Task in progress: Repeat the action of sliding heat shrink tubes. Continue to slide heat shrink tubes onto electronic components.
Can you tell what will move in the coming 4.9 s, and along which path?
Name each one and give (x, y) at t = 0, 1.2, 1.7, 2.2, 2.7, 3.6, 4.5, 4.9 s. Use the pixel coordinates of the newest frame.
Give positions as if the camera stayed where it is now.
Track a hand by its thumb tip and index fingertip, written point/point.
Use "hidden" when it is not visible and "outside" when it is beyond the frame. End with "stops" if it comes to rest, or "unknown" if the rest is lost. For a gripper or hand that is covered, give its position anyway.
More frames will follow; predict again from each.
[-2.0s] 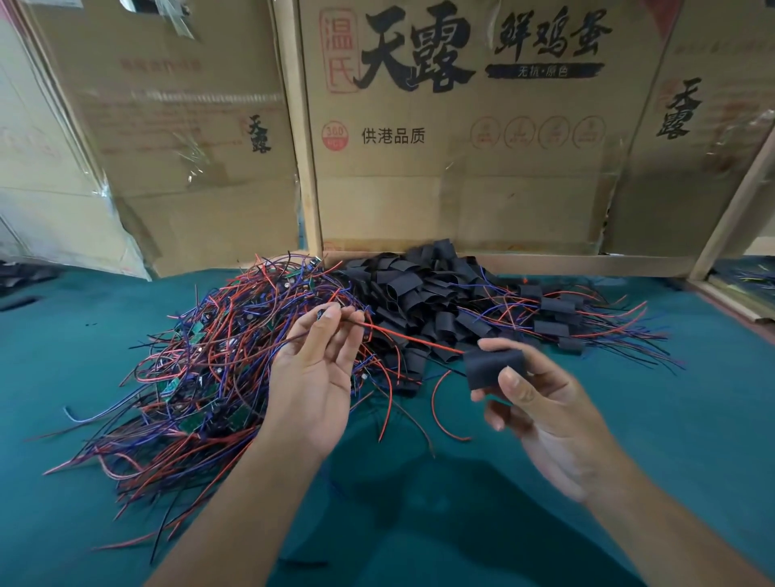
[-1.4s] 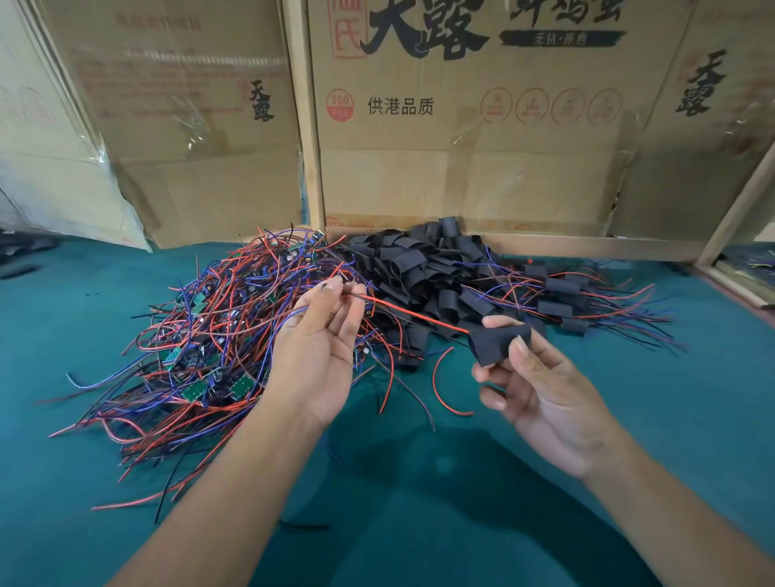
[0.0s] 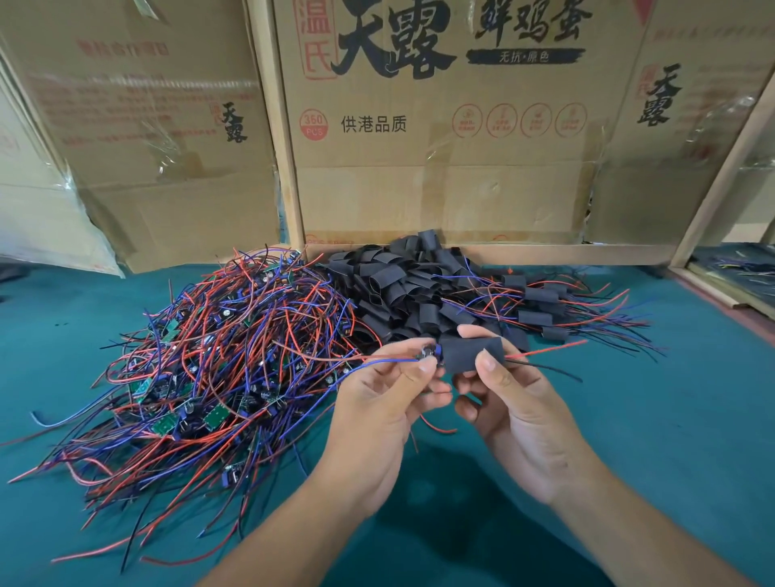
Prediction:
black heat shrink tube: (471, 353) (473, 353) (461, 365) (460, 367) (460, 374) hidden hidden hidden
small circuit board with wires: (430, 353) (440, 357) (450, 367) (454, 368) (458, 375) hidden hidden hidden
left hand: (433, 363)/(439, 354) (433, 359)/(442, 351) (437, 377)/(430, 374) (443, 379)/(427, 376) (442, 381)/(429, 378) (483, 447)/(464, 446) (471, 461)/(446, 463) (468, 459)/(438, 468)
right hand: (477, 363)/(457, 334) (479, 358)/(457, 338) (463, 372)/(445, 345) (458, 364)/(437, 368) (460, 364)/(445, 379) (491, 299)/(495, 318) (319, 286)/(323, 275) (293, 264)/(297, 264)

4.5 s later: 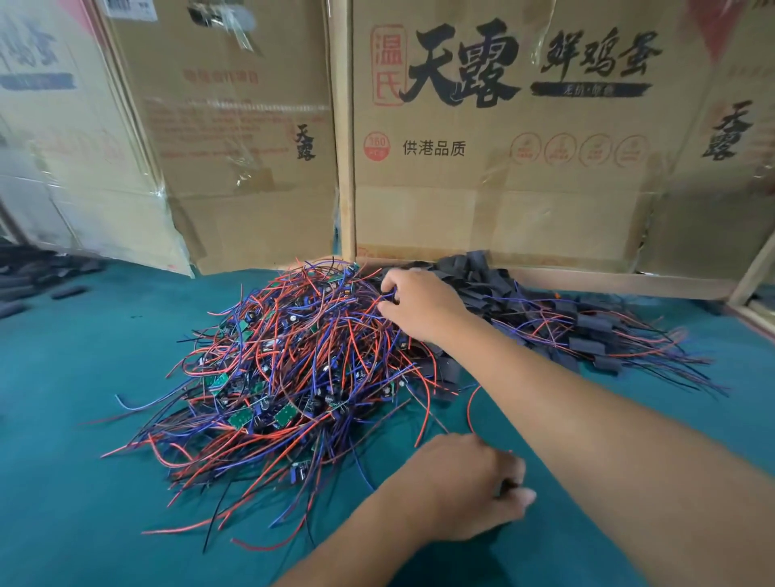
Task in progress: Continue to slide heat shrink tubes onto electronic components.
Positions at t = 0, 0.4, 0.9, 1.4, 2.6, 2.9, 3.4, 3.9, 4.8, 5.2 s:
small circuit board with wires: hidden (352, 276) (363, 270) (498, 346) (510, 371) (511, 396) (514, 424) (500, 415) (504, 402) (477, 480)
left hand: (531, 484)/(503, 484) (528, 482)/(497, 487) (525, 472)/(497, 476) (496, 409)/(494, 405) (500, 370)/(505, 371) (504, 390)/(499, 414) (517, 415)/(505, 456) (502, 417)/(490, 451) (505, 392)/(497, 410) (481, 468)/(452, 484)
right hand: (380, 300)/(383, 289) (357, 277)/(360, 277) (363, 265)/(369, 267) (505, 351)/(502, 331) (523, 387)/(502, 355) (540, 366)/(516, 395) (514, 387)/(511, 439) (499, 422)/(490, 398) (517, 412)/(518, 400) (511, 451)/(520, 456)

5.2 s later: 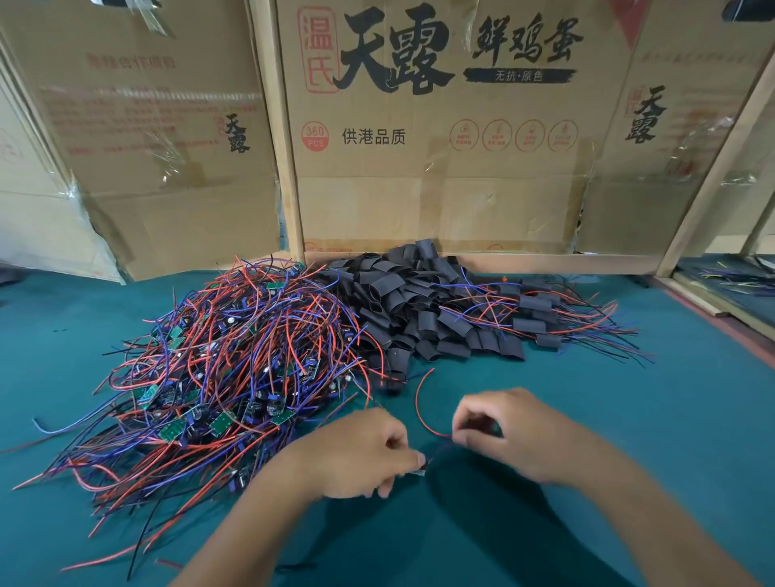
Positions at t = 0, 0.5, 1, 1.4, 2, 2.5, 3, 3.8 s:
black heat shrink tube: (398, 361) (394, 364) (423, 388) (427, 391) (431, 387) (502, 343) (575, 364) (545, 387)
left hand: (424, 455)/(398, 473) (424, 469)/(397, 450) (451, 416)/(432, 379) (438, 408)/(429, 381) (432, 402)/(427, 389) (464, 445)/(450, 407) (497, 433)/(493, 419) (477, 387)/(479, 418)
right hand: (454, 434)/(463, 438) (390, 356)/(418, 364) (430, 376)/(440, 391) (427, 396)/(443, 402) (430, 402)/(429, 379) (494, 346)/(491, 325) (563, 361)/(559, 349) (548, 392)/(529, 372)

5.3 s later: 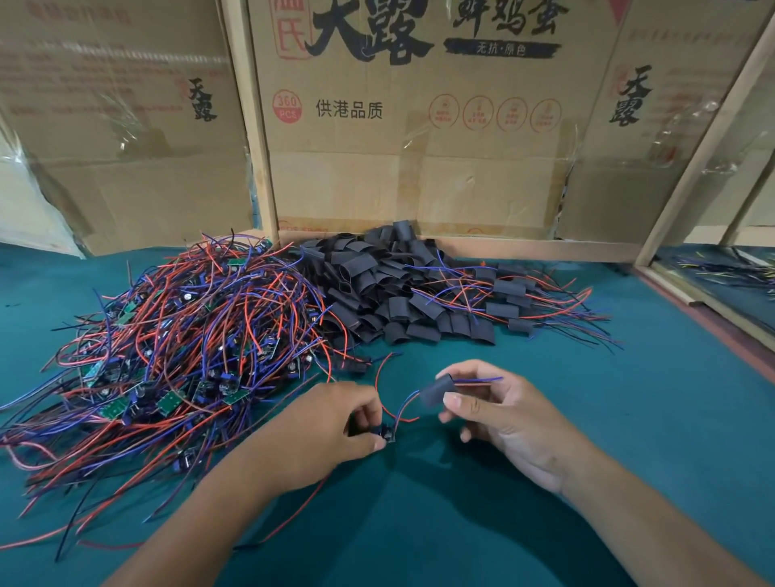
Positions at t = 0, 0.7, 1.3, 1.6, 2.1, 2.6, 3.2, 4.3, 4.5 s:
small circuit board with wires: (383, 433) (417, 408) (420, 395) (417, 393) (423, 392) (429, 393) stops
black heat shrink tube: (436, 392) (473, 357) (446, 385) stops
left hand: (387, 440)/(374, 430) (417, 417)/(407, 407) (424, 406)/(414, 396) (423, 403)/(413, 395) (419, 394)/(423, 387) (429, 409)/(425, 398) (424, 404)/(420, 399) (421, 404)/(418, 406) (421, 401)/(418, 407)
right hand: (445, 403)/(438, 383) (480, 362)/(475, 349) (456, 395)/(448, 371) (449, 403)/(442, 374) (449, 402)/(442, 374) (449, 403)/(439, 374) (451, 399)/(438, 376) (464, 370)/(435, 388) (466, 370)/(434, 386)

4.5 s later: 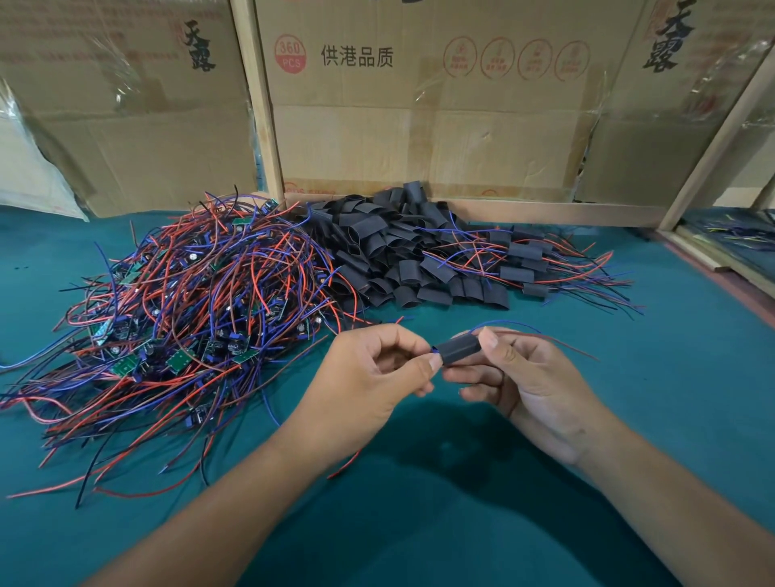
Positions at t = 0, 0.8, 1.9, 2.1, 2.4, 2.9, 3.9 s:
small circuit board with wires: (443, 355) (450, 355) (448, 367) (451, 369) (443, 380) stops
black heat shrink tube: (458, 349) (457, 352) (448, 367) (451, 369) (443, 381) stops
left hand: (434, 360)/(431, 366) (433, 360)/(430, 362) (433, 377)/(434, 359) (421, 369)/(445, 364) (443, 369)/(448, 376) (446, 368)/(449, 379) (435, 358)/(426, 360)
right hand: (482, 328)/(447, 344) (481, 341)/(452, 337) (470, 348)/(464, 352) (473, 349)/(473, 356) (464, 359)/(464, 366) (457, 364)/(459, 370) (439, 364)/(440, 381)

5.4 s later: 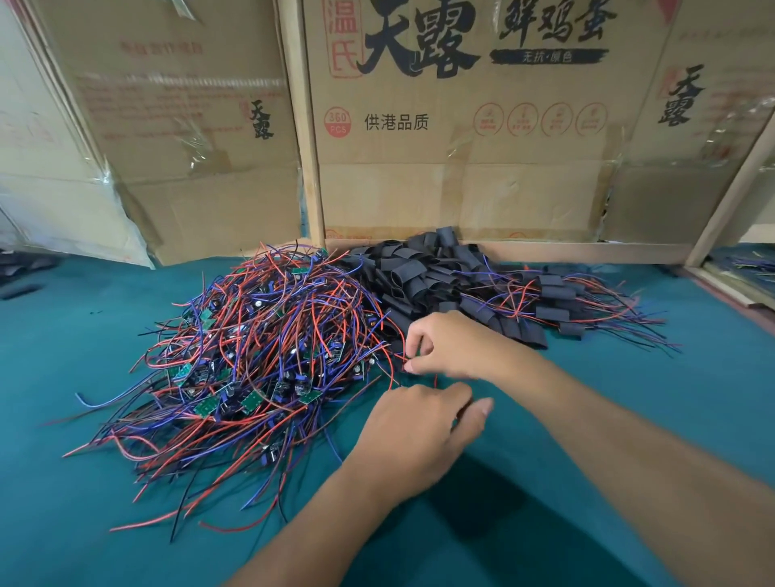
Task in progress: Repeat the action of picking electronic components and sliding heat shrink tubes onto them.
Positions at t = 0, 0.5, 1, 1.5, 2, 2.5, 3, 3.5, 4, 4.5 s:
small circuit board with wires: hidden hidden hidden hidden (352, 346) (439, 364) (446, 362) (439, 381) (416, 374) (424, 392)
left hand: (490, 404)/(454, 422) (468, 395)/(452, 403) (338, 354)/(327, 362) (351, 359)/(336, 353) (372, 350)/(350, 334) (443, 379)/(439, 351) (442, 385)/(440, 372) (441, 371)/(445, 375) (420, 356)/(416, 360) (435, 376)/(433, 365)
right hand: (405, 367)/(411, 359) (421, 349)/(426, 352) (464, 379)/(463, 383) (453, 389)/(462, 383) (453, 391)/(459, 383) (441, 368)/(453, 386) (453, 362)/(457, 381) (445, 379)/(449, 397) (446, 417)/(459, 399) (434, 336)/(450, 327)

